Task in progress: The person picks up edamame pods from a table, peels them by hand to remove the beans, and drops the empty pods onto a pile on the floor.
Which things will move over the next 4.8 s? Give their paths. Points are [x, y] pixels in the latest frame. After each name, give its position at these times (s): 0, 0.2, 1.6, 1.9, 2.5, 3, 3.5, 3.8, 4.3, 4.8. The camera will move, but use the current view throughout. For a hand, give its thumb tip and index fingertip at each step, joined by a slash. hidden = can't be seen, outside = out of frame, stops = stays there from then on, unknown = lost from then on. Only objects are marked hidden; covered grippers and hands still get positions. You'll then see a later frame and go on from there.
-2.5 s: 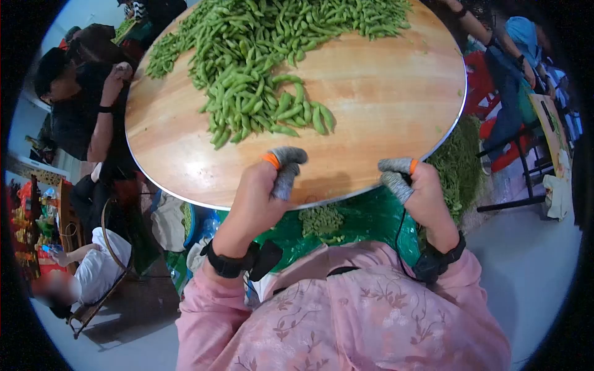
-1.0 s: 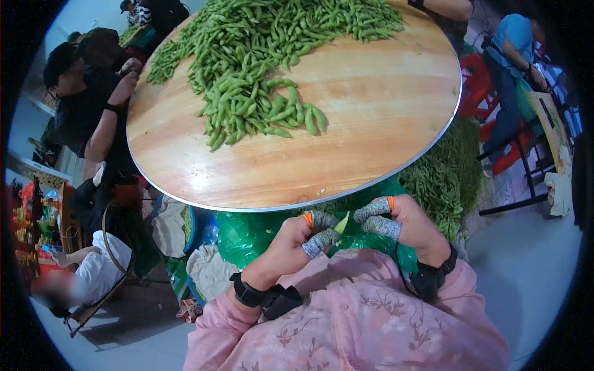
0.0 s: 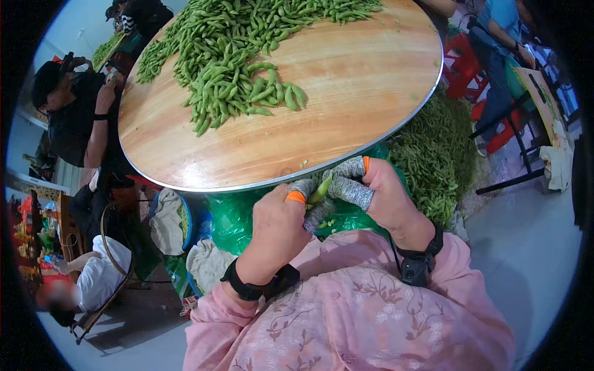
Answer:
left hand: [313, 200]/[310, 184] [319, 205]/[316, 198] [320, 226]/[319, 221] [318, 229]/[320, 223] [318, 215]/[318, 193] [303, 221]/[308, 201] [320, 222]/[320, 197] [317, 219]/[317, 196] [319, 220]/[316, 212] [326, 216]/[321, 211]
right hand: [332, 187]/[326, 187] [329, 191]/[321, 191] [415, 169]/[416, 159] [393, 179]/[392, 169] [333, 202]/[322, 193] [338, 189]/[330, 193] [336, 192]/[329, 193] [337, 194]/[329, 194] [331, 193]/[333, 192] [331, 198]/[334, 193]

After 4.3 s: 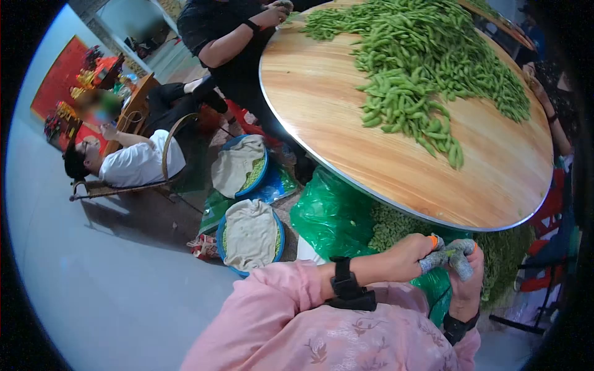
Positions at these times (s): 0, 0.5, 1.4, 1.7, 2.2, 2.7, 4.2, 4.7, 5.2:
green edamame pod: hidden hidden [445, 250] [443, 243] [444, 238] [434, 247] hidden hidden hidden
green edamame pod: [426, 146] [426, 146] [426, 146] [426, 146] [426, 146] [426, 146] [432, 157] [453, 232] [449, 233]
left hand: [431, 265]/[431, 257] [433, 264]/[431, 258] [419, 262]/[421, 258] [419, 260]/[417, 257] [432, 251]/[430, 252] [426, 259]/[419, 259] [428, 164]/[424, 161] [454, 236]/[453, 242] [449, 244]/[447, 244]
right hand: [454, 251]/[452, 251] [449, 254]/[450, 251] [454, 251]/[455, 244] [442, 248]/[442, 242] [440, 249]/[441, 245] [435, 257]/[435, 259] [475, 248]/[475, 239] [473, 236]/[462, 235] [462, 236]/[456, 235]

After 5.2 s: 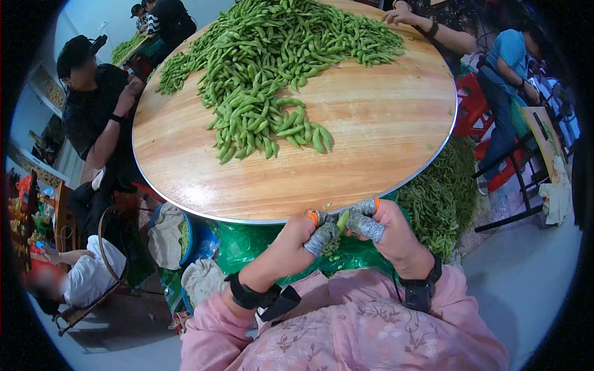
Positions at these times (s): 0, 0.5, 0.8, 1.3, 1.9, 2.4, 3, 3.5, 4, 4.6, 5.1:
green edamame pod: [343, 221] [339, 229] [340, 229] [336, 232] [333, 234] [330, 232] hidden hidden hidden hidden hidden
green edamame pod: [317, 141] [317, 141] [317, 141] [317, 141] [317, 141] [317, 141] [317, 141] [334, 173] [345, 221] stops
left hand: [339, 237]/[342, 235] [336, 232]/[341, 230] [337, 240]/[333, 241] [335, 239]/[339, 241] [329, 235]/[335, 233] [323, 235]/[329, 237] [319, 173]/[310, 174] [332, 187]/[326, 189] [337, 224]/[350, 229] [345, 240]/[341, 221] [342, 235]/[345, 224]
right hand: [350, 222]/[343, 225] [348, 231]/[339, 225] [347, 236]/[339, 232] [345, 237]/[339, 233] [344, 243]/[337, 236] [342, 240]/[338, 235] [431, 198]/[433, 193] [383, 209]/[378, 197] [359, 219]/[351, 221] [356, 224]/[347, 223] [355, 224]/[345, 218]

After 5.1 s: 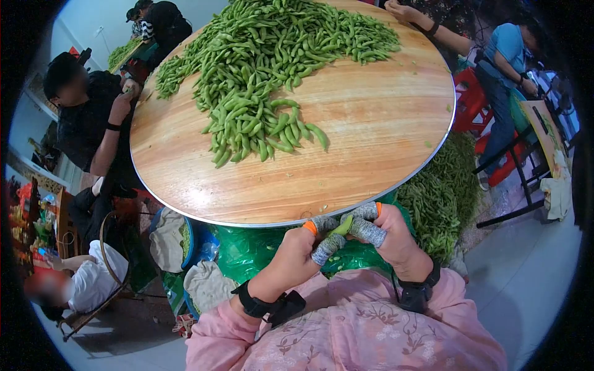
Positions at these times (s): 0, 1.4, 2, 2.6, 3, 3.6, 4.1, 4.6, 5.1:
green edamame pod: [343, 226] [336, 221] [338, 229] [339, 231] [340, 229] [336, 228] [333, 228] [332, 235] [328, 236]
left hand: [339, 238]/[342, 226] [329, 239]/[330, 225] [333, 242]/[338, 237] [325, 227]/[336, 241] [332, 228]/[339, 238] [338, 238]/[337, 235] [331, 235]/[335, 242] [330, 236]/[335, 236] [322, 237]/[330, 232]
right hand: [352, 226]/[341, 221] [342, 230]/[334, 231] [352, 222]/[338, 218] [348, 233]/[337, 224] [346, 232]/[336, 224] [346, 227]/[338, 225] [343, 232]/[335, 226] [347, 241]/[338, 232] [338, 241]/[336, 237]

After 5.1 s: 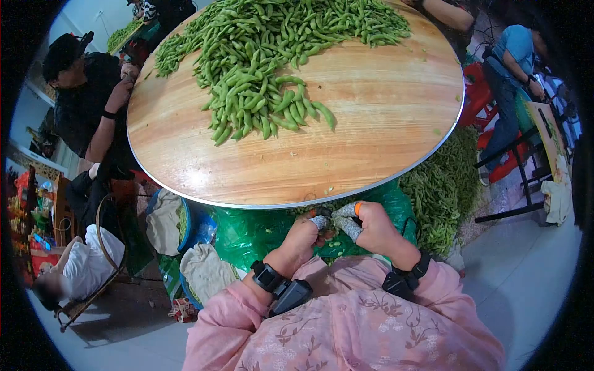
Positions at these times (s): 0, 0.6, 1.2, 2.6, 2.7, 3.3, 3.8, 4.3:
curved green edamame pod: [326, 114] [326, 114] [334, 118] [357, 217] [355, 216] [351, 219] [348, 215] [346, 214]
left hand: [324, 221]/[333, 216] [319, 231]/[329, 206] [315, 117]/[315, 115] [346, 232]/[346, 226] [344, 233]/[341, 218] [339, 232]/[344, 237] [338, 232]/[344, 226] [342, 227]/[347, 223]
right hand: [342, 226]/[341, 222] [442, 185]/[445, 177] [418, 198]/[415, 193] [370, 210]/[364, 210] [369, 209]/[364, 209] [369, 216]/[358, 213] [353, 222]/[344, 219] [352, 223]/[344, 217]

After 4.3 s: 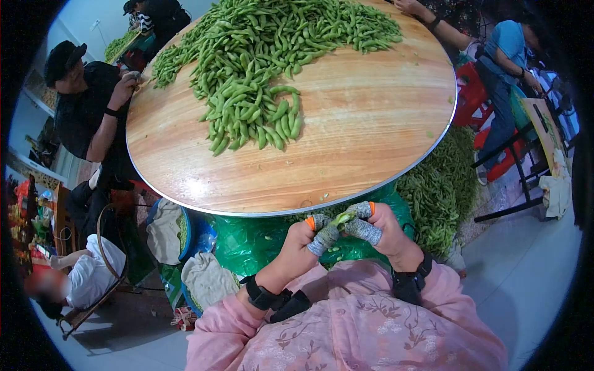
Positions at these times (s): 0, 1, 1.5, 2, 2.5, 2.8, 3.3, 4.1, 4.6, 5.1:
green edamame pod: [296, 128] [296, 128] [296, 128] [296, 128] [296, 128] [303, 126] [348, 201] [345, 215] [344, 219] [342, 228]
left hand: [337, 232]/[342, 229] [326, 223]/[334, 230] [319, 225]/[324, 214] [333, 234]/[331, 231] [311, 170]/[305, 162] [292, 139]/[286, 134] [342, 218]/[336, 206] [330, 232]/[325, 213] [339, 234]/[341, 235] [339, 234]/[342, 233]
right hand: [347, 228]/[339, 223] [339, 229]/[336, 227] [340, 220]/[338, 218] [346, 220]/[344, 224] [435, 192]/[436, 189] [412, 196]/[410, 189] [366, 202]/[355, 203] [353, 221]/[346, 221] [354, 222]/[345, 220] [350, 230]/[342, 229]

